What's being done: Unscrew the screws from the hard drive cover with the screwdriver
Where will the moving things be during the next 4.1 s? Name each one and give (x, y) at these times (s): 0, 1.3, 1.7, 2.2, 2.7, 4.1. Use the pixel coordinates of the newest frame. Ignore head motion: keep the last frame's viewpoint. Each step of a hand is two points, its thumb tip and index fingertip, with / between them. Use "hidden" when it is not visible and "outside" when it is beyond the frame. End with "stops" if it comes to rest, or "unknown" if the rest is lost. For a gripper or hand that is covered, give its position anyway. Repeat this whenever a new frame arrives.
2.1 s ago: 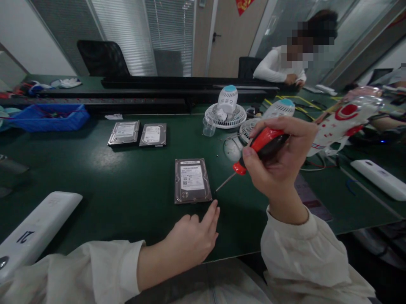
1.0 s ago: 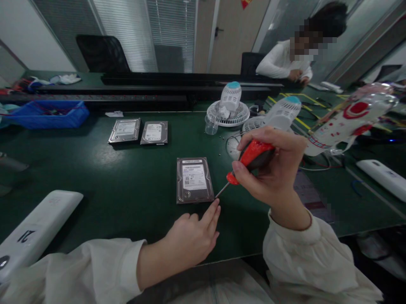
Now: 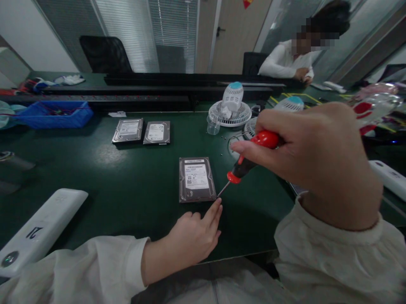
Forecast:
red and black screwdriver: (244, 163) (242, 158) (242, 163) (238, 160) (242, 164) (249, 172)
right hand: (226, 143)/(266, 146) (228, 148)/(238, 134) (231, 157)/(246, 144) (235, 151)/(228, 141) (245, 154)/(228, 145) (253, 167)/(247, 156)

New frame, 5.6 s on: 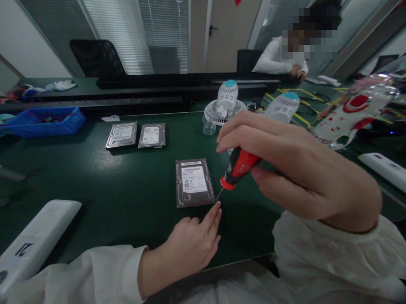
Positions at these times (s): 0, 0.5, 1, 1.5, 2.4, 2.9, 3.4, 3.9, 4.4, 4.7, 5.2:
red and black screwdriver: (236, 168) (237, 169) (237, 169) (237, 168) (234, 172) (231, 171) (229, 172) (232, 175) (226, 172) (224, 174) (234, 169)
right hand: (243, 163)/(222, 161) (246, 162)/(224, 152) (237, 164)/(222, 150) (223, 158)/(222, 139) (228, 167)/(220, 152) (235, 165)/(216, 155) (232, 162)/(220, 156) (224, 169)/(220, 152) (220, 168)/(215, 153) (232, 172)/(220, 166) (234, 163)/(230, 154)

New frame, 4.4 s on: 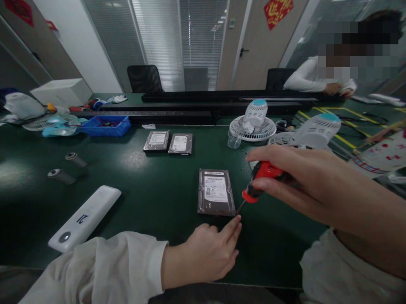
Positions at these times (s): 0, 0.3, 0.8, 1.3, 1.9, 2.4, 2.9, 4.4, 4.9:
right hand: (252, 180)/(247, 167) (264, 185)/(252, 179) (265, 178)/(261, 170) (260, 188)/(260, 174) (270, 178)/(266, 177) (267, 181)/(266, 180) (257, 177)/(262, 166) (275, 178)/(254, 170) (263, 176)/(255, 165)

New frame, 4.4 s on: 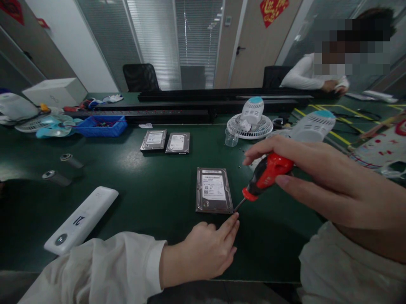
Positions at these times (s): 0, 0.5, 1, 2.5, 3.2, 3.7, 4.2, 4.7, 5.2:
right hand: (270, 174)/(250, 168) (258, 173)/(250, 162) (249, 181)/(247, 162) (259, 182)/(250, 168) (245, 181)/(254, 165) (252, 178)/(252, 163) (247, 174)/(247, 159) (251, 180)/(246, 164) (263, 177)/(243, 160)

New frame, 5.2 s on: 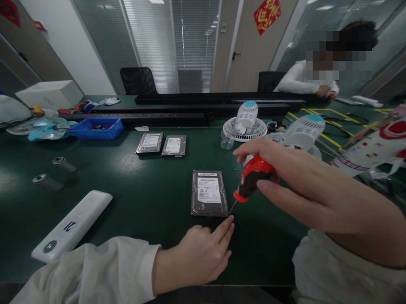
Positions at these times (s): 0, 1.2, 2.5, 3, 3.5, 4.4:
right hand: (253, 179)/(234, 162) (236, 186)/(240, 170) (242, 176)/(237, 158) (232, 176)/(234, 155) (232, 179)/(232, 164) (232, 177)/(232, 160)

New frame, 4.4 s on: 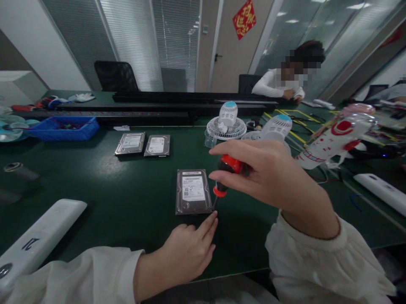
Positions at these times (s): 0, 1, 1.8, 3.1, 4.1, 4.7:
right hand: (209, 173)/(210, 157) (224, 170)/(210, 147) (211, 181)/(208, 154) (215, 176)/(234, 167) (238, 174)/(222, 161) (228, 176)/(218, 156)

